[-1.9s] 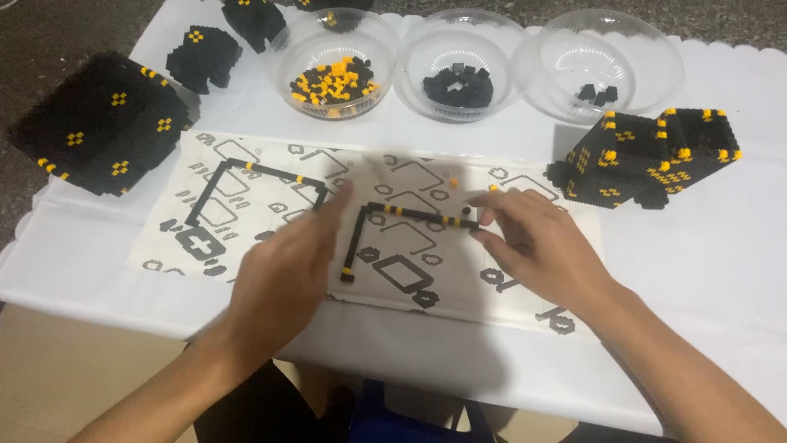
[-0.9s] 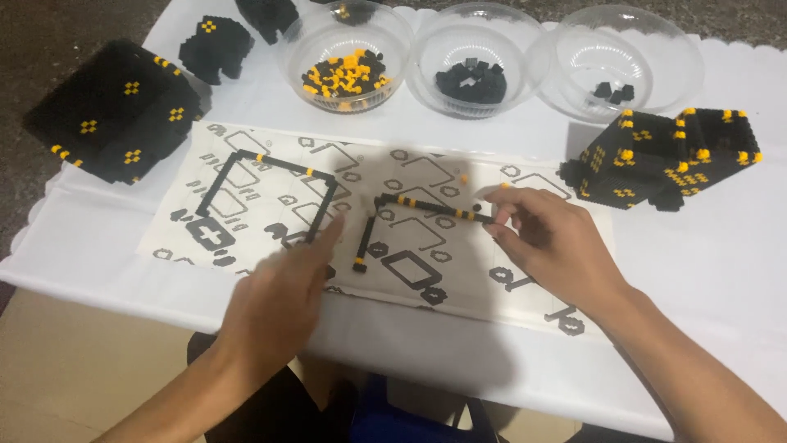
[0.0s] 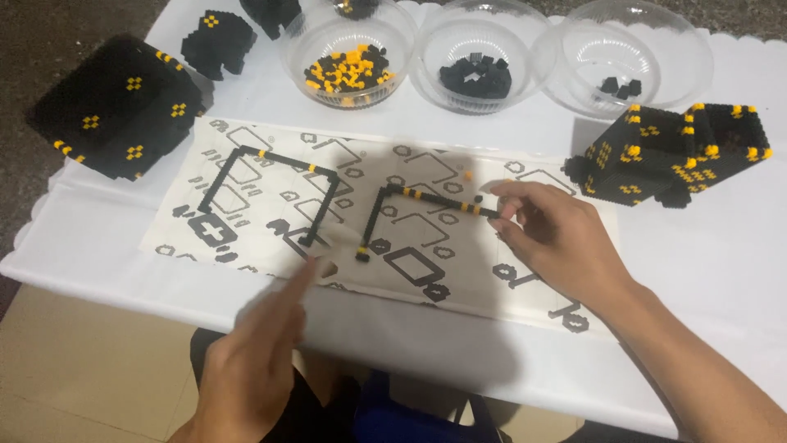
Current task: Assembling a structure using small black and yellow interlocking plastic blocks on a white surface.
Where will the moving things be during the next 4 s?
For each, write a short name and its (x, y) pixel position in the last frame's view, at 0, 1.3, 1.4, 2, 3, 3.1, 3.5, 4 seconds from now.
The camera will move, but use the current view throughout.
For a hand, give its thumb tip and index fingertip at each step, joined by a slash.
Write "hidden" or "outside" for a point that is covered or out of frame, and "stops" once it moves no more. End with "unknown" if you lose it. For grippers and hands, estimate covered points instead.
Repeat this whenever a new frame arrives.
small white plastic mallet: (330, 250) (468, 197) (453, 161) (407, 134) (385, 167) stops
L-shaped black and yellow block frame: (422, 197) (424, 198) (439, 201) (489, 199) stops
left hand: (292, 319)/(314, 268) (405, 252)/(455, 197) (399, 209)/(430, 162) (474, 195)/(483, 173) (488, 282)/(492, 214) (487, 279)/(498, 212) (488, 280)/(500, 208) (489, 256)/(502, 188)
right hand: (500, 225)/(489, 193) (500, 226)/(498, 190) (499, 227)/(497, 190) (540, 184)/(543, 151) (656, 134)/(608, 139) (657, 132)/(608, 139) (647, 132)/(602, 140) (606, 144)/(576, 147)

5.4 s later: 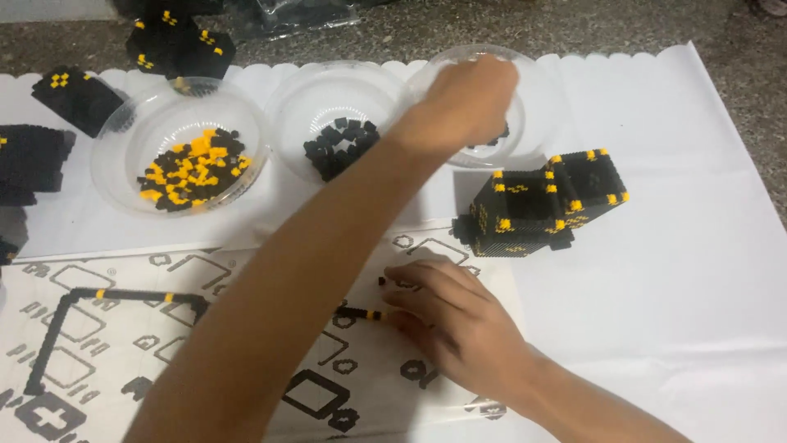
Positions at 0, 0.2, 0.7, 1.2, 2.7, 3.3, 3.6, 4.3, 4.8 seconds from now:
L-shaped black and yellow block frame: (352, 313) (352, 313) (352, 313) (352, 313) (352, 313) (352, 313) (386, 327) (387, 332) (333, 320)
small black block piece: hidden hidden hidden hidden (407, 286) (438, 252) (476, 234) (458, 243) (463, 238)
left hand: (475, 108)/(487, 118) (485, 107)/(504, 116) (499, 98)/(515, 93) unknown
right hand: (396, 314)/(386, 298) (393, 314)/(387, 302) (401, 306)/(395, 297) (418, 281)/(407, 273) (409, 296)/(417, 298) (441, 268)/(434, 259) (476, 247)/(472, 243) (465, 252)/(457, 246) (468, 251)/(457, 236)

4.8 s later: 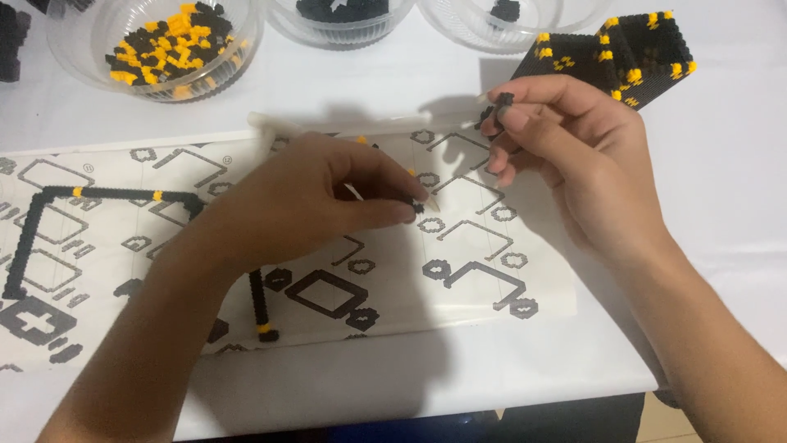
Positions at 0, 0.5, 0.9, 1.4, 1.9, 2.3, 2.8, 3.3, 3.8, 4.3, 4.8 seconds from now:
small white plastic mallet: (261, 145) (261, 145) (261, 145) (261, 145) (261, 145) (261, 145) (261, 145) (261, 145) (261, 145) (261, 137) (262, 129)
L-shaped black and yellow block frame: (350, 194) (326, 163) (308, 177) (326, 179) (323, 182) (319, 178) (322, 177) (330, 178) (333, 185) (308, 225) (319, 225)
small black block piece: (503, 103) (461, 136) (436, 171) (436, 168) (436, 169) (434, 171) (432, 171) (426, 174) (419, 182) (412, 209) (415, 211)
left hand: (405, 215)/(422, 203) (402, 172)/(418, 140) (409, 169)/(426, 146) (410, 168)/(421, 155) (410, 165)/(423, 157) (406, 166)/(419, 154) (403, 167)/(419, 156) (404, 166)/(419, 158) (401, 181)/(415, 173) (302, 151)/(301, 157) (219, 211)/(255, 183)
right hand: (510, 117)/(495, 103) (471, 155)/(456, 148) (440, 195)/(438, 195) (448, 189)/(439, 177) (448, 191)/(438, 179) (444, 194)/(436, 184) (443, 194)/(435, 182) (437, 198)/(431, 182) (426, 206)/(418, 199) (414, 224)/(430, 206) (419, 231)/(431, 207)

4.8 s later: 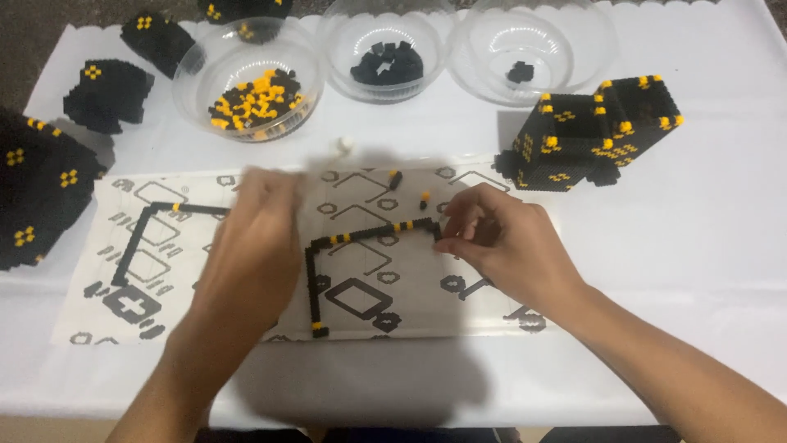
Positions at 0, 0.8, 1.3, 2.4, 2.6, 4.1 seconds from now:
small white plastic mallet: (322, 162) (415, 228) (420, 221) (428, 221) (426, 223) (384, 191)
L-shaped black and yellow block frame: (359, 235) (363, 233) (362, 232) (361, 232) (361, 233) (377, 228)
left hand: (284, 223)/(312, 203) (377, 268)/(396, 217) (369, 281)/(404, 220) (374, 282)/(405, 217) (358, 293)/(402, 217) (348, 230)/(357, 204)
right hand: (440, 249)/(450, 229) (451, 248)/(471, 231) (446, 246)/(465, 232) (445, 244)/(477, 248) (443, 244)/(478, 249) (444, 246)/(453, 226)

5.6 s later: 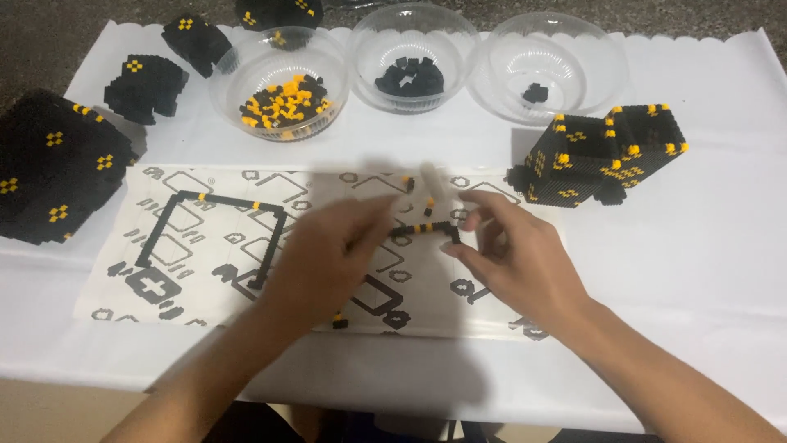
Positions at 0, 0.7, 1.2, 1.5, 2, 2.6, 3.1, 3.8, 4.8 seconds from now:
small white plastic mallet: (418, 191) (458, 219) (450, 216) (426, 240) (385, 237) (501, 39) stops
L-shaped black and yellow block frame: (401, 230) (357, 237) (430, 232) (442, 233) (408, 232) (363, 233) stops
left hand: (388, 219)/(397, 202) (387, 267)/(427, 208) (379, 269)/(423, 211) (377, 265)/(417, 214) (369, 255)/(386, 218) (327, 14)/(338, 15) (325, 41)/(333, 20) (385, 194)/(400, 199) (497, 254)/(492, 251)
right hand: (449, 250)/(457, 206) (452, 252)/(470, 209) (454, 251)/(467, 211) (451, 250)/(465, 211) (455, 252)/(456, 228) (450, 258)/(410, 250) (419, 277)/(411, 239) (437, 240)/(428, 209) outside

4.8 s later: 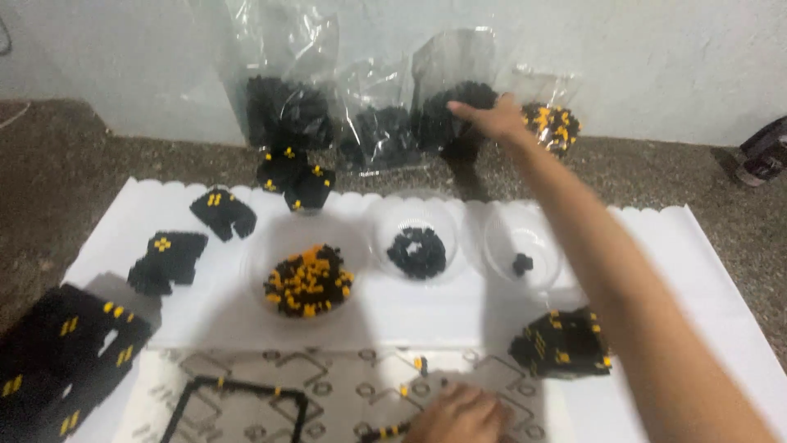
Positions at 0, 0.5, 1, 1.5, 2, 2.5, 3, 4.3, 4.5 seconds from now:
clear plastic bag of black blocks: (455, 105) (473, 81) (512, 178) (513, 178) (515, 176) (495, 188) (490, 190) (464, 205) (460, 207)
left hand: (508, 428)/(501, 419) (487, 425)/(496, 414) (566, 265)/(478, 196) (530, 201)/(505, 181) (538, 203)/(506, 174) (468, 216)/(456, 195) (460, 211)/(452, 188) (534, 222)/(504, 166) (533, 218)/(501, 165)
right hand: (454, 105)/(499, 99) (495, 65)/(502, 72) (585, 165)/(591, 172) (561, 212)/(592, 163) (598, 186)/(568, 172) (618, 207)/(631, 136) (616, 187)/(603, 158) (589, 216)/(571, 224) (583, 221)/(569, 220)

